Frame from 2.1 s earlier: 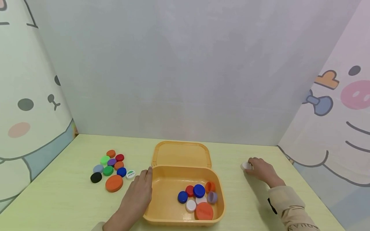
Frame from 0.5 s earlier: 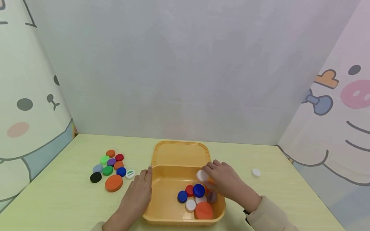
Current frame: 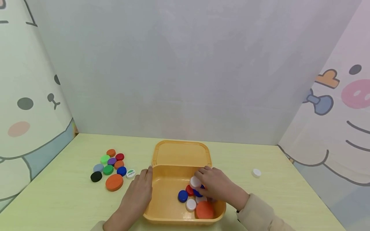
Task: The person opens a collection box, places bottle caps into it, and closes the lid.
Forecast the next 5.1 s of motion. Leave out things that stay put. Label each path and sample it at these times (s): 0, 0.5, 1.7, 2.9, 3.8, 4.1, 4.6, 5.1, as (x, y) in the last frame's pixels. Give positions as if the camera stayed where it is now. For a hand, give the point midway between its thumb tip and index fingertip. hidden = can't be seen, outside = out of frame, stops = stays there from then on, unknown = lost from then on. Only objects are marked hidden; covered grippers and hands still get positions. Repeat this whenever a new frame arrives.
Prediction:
white bottle cap: (257, 173) (257, 173) (257, 173) (257, 172) (254, 171) (250, 169) (232, 166) (212, 175)
right hand: (197, 187) (197, 188) (214, 173) (258, 175) (258, 176) (252, 174) (235, 172) (214, 180)

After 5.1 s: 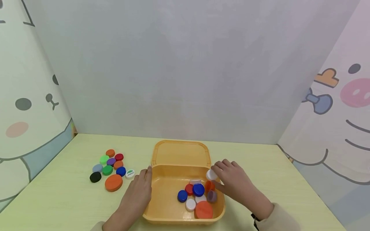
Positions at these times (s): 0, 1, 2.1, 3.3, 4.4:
white bottle cap: (212, 175) (191, 193) stops
left hand: (150, 181) (150, 181) (149, 179) (129, 175) (130, 178)
right hand: (213, 180) (191, 196) (200, 182) (215, 180) (215, 181)

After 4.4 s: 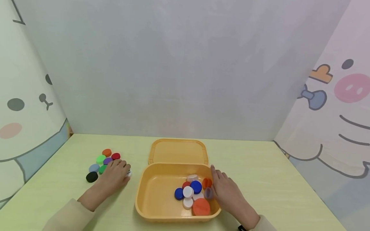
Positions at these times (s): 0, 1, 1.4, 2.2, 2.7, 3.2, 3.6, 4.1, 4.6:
white cap with green logo: (128, 173) (148, 164) (163, 176) (170, 192) stops
left hand: (127, 177) (146, 167) (162, 180) (169, 197) (170, 192) (160, 178) (137, 169) (114, 176) (110, 185)

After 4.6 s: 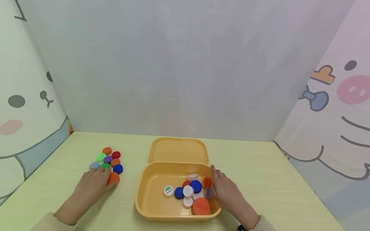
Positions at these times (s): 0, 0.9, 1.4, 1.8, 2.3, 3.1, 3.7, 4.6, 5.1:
large orange cap: (112, 180) (112, 179) (115, 171) (122, 161) (148, 164) (165, 178) stops
left hand: (110, 183) (108, 184) (110, 176) (118, 168) (146, 169) (166, 183) (166, 185) (166, 182) (155, 169)

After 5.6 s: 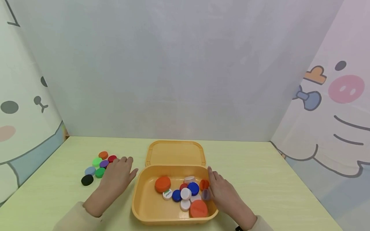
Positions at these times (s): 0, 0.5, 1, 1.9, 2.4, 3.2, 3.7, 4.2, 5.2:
blue bottle cap: (115, 173) (116, 172) (117, 172) (118, 171) (126, 167) (156, 172) (172, 184) (176, 184) (175, 184)
left hand: (131, 171) (116, 176) (112, 177) (114, 177) (123, 171) (154, 177) (171, 188) (177, 188) (175, 184)

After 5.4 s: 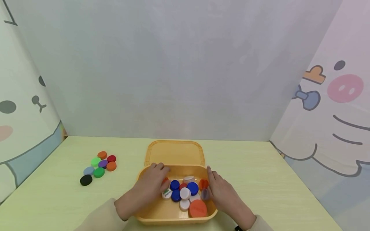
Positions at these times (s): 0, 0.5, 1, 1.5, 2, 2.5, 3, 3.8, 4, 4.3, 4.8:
black bottle cap: (86, 180) (86, 180) (86, 180) (86, 180) (87, 180) (86, 179) (98, 171) (137, 169) (148, 174) (157, 186) (161, 195)
left hand: (169, 180) (137, 168) (102, 171) (83, 179) (81, 187) (80, 186) (92, 178) (134, 174) (145, 179) (156, 191) (160, 201)

